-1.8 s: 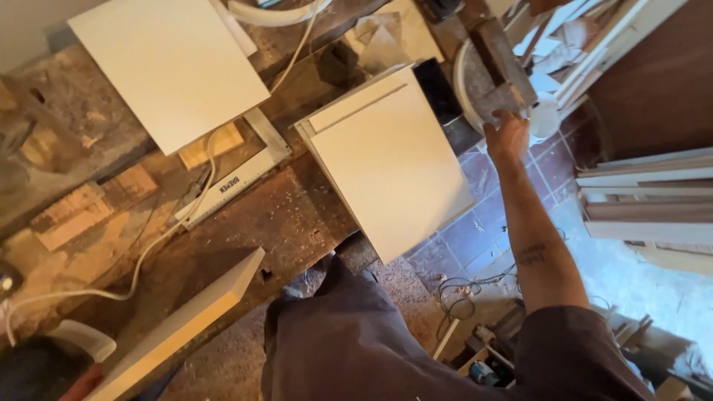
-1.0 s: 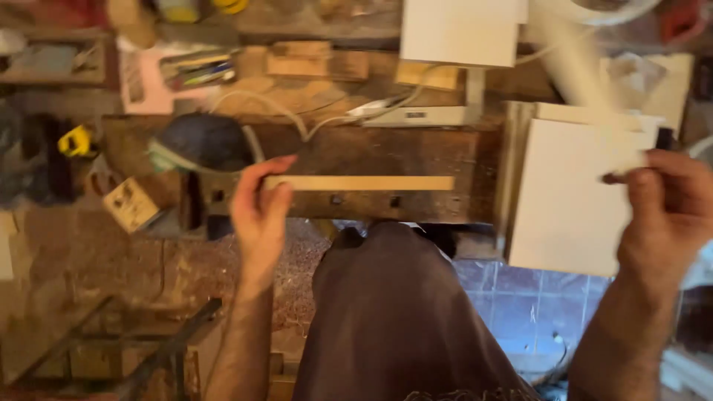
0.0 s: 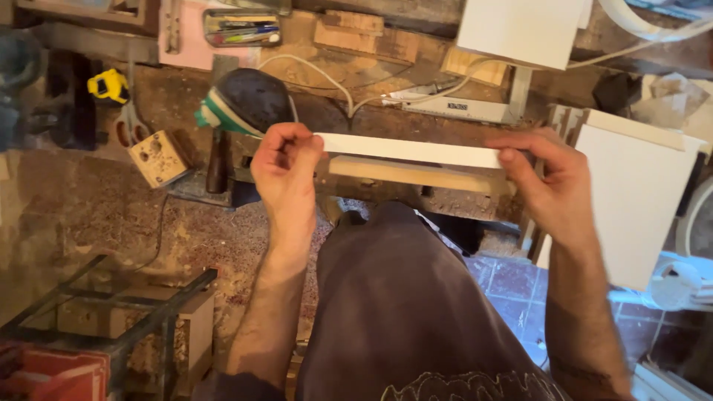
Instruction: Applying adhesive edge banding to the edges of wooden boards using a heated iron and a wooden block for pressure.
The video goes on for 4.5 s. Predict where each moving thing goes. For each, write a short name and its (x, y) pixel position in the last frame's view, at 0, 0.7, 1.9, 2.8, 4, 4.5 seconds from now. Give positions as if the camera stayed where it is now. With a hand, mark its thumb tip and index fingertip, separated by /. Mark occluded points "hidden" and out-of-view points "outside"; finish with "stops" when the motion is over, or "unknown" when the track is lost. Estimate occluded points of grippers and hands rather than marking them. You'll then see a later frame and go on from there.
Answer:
white edge banding strip: (408, 150) (417, 148) (422, 157) (409, 157) (407, 158) (415, 161)
teal and white clothes iron: (247, 105) (247, 105) (247, 105) (247, 105) (247, 105) (264, 112)
left hand: (317, 138)/(312, 136) (326, 130)/(324, 136) (325, 141)/(329, 137) (324, 141)/(330, 137) (216, 147)/(186, 113) (243, 133)/(227, 112)
right hand: (500, 152)/(491, 143) (498, 147)/(500, 142) (515, 155)/(517, 150) (477, 172)/(483, 162) (473, 175)/(482, 167) (481, 177)/(491, 171)

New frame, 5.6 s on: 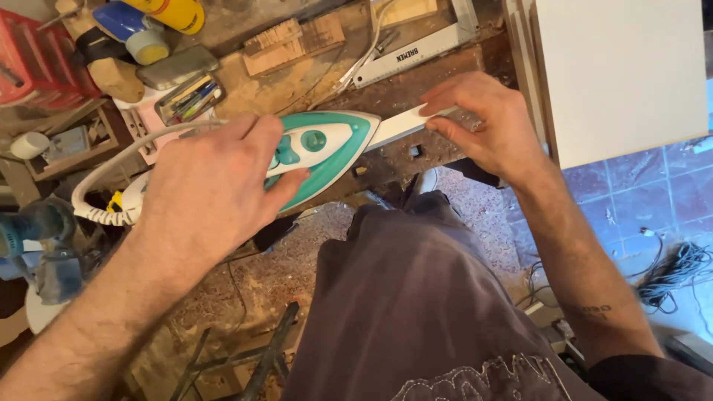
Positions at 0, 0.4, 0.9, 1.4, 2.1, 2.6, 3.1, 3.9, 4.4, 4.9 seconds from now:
white edge banding strip: (392, 126) (423, 109) stops
teal and white clothes iron: (262, 165) (287, 154) (348, 126) (350, 128) (301, 144) (283, 147) (298, 145) (308, 143) (308, 148) (284, 153)
left hand: (310, 174)/(260, 148) (340, 164)/(301, 126) (404, 142)/(369, 104) (414, 137)/(382, 92) (370, 148)/(336, 108) (343, 150)/(324, 115) (367, 159)/(336, 113) (377, 145)/(347, 101) (373, 151)/(345, 98) (347, 161)/(319, 126)
right hand: (422, 124)/(424, 116) (431, 125)/(435, 86) (448, 125)/(455, 71) (454, 116)/(451, 47) (375, 134)/(366, 94) (601, 269)/(604, 270) outside/(542, 363) (623, 356)/(608, 345) (621, 285)/(605, 254) (430, 122)/(424, 94)

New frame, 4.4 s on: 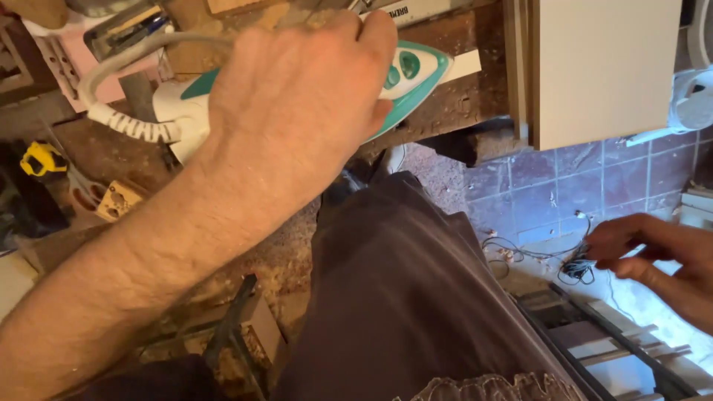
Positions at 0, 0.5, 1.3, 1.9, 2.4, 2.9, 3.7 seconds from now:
teal and white clothes iron: (306, 100) (280, 103) (421, 55) (420, 54) (419, 52) (414, 49) (305, 84)
left hand: (386, 111)/(360, 40) (356, 119)/(326, 72) (487, 62)/outside (485, 48)/outside (457, 41)/(482, 9) (460, 41)/outside (386, 93)/(346, 35)
right hand: (609, 266)/(592, 235) (439, 87)/(432, 54) (432, 90)/(423, 76) (430, 90)/(420, 77) (427, 88)/(419, 76) (425, 86)/(417, 74) (429, 82)/(425, 68)

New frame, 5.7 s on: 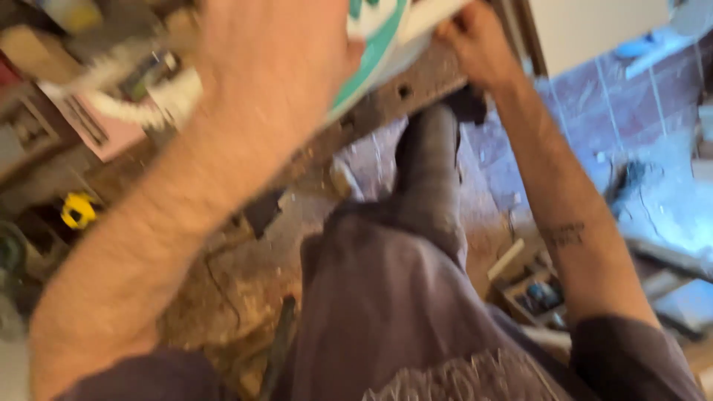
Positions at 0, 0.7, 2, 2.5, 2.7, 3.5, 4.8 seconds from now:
white laminated board: (390, 61) hidden (373, 72) stops
white edge banding strip: (427, 16) hidden (401, 50) (400, 47) (401, 48) (412, 41) (386, 54)
teal and white clothes iron: (295, 56) (376, 30) (272, 105) (273, 104) (269, 104) (288, 89) (251, 115)
left hand: (350, 49)/(326, 4) outside (344, 80)/(294, 47) (342, 74)/(296, 44) (341, 71)/(296, 40) (372, 63)/(323, 20) (309, 88)/(265, 49)

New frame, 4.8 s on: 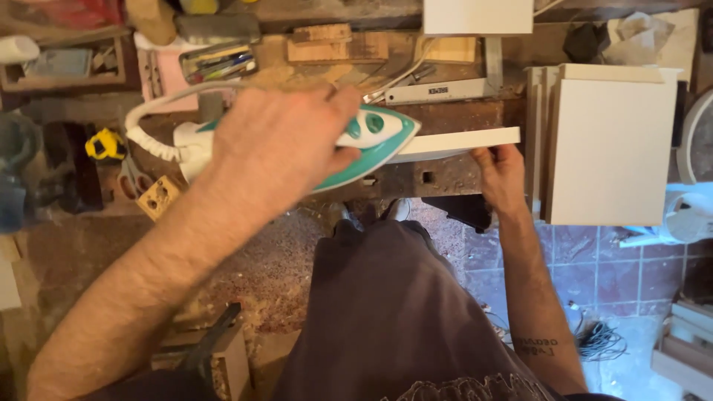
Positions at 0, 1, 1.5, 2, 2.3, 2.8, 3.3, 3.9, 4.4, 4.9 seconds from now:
white laminated board: (412, 151) (426, 144) (426, 146) (430, 143) (430, 143) (424, 148) (422, 149) (433, 146) (415, 149) (416, 150)
white edge banding strip: (429, 143) (441, 139) (443, 140) (440, 137) (436, 138) (424, 146) (383, 152) (433, 145) (416, 148) (406, 149)
teal and white clothes iron: (301, 145) (269, 120) (251, 126) stops
wooden block with drilled holes: (159, 198) (159, 198) (159, 198) (156, 183) (106, 156) (319, 144) (489, 149) (359, 159) (317, 148) (524, 138)
left hand: (358, 156)/(340, 113) (231, 136)/(221, 119) (196, 177)/(158, 141) (163, 198)/(121, 168) (23, 197)/(91, 92) (356, 193)/(345, 96) (521, 176)/(540, 87) (405, 180)/(388, 102) (364, 187)/(348, 93) (551, 167)/(579, 78)
right hand: (475, 147)/(477, 137) (465, 142)/(470, 133) (466, 142)/(471, 128) (465, 139)/(469, 128) (470, 142)/(473, 129) (482, 144)/(480, 135) (493, 145)/(486, 139) (499, 140)/(483, 136) (485, 142)/(477, 140) (487, 146)/(490, 146)

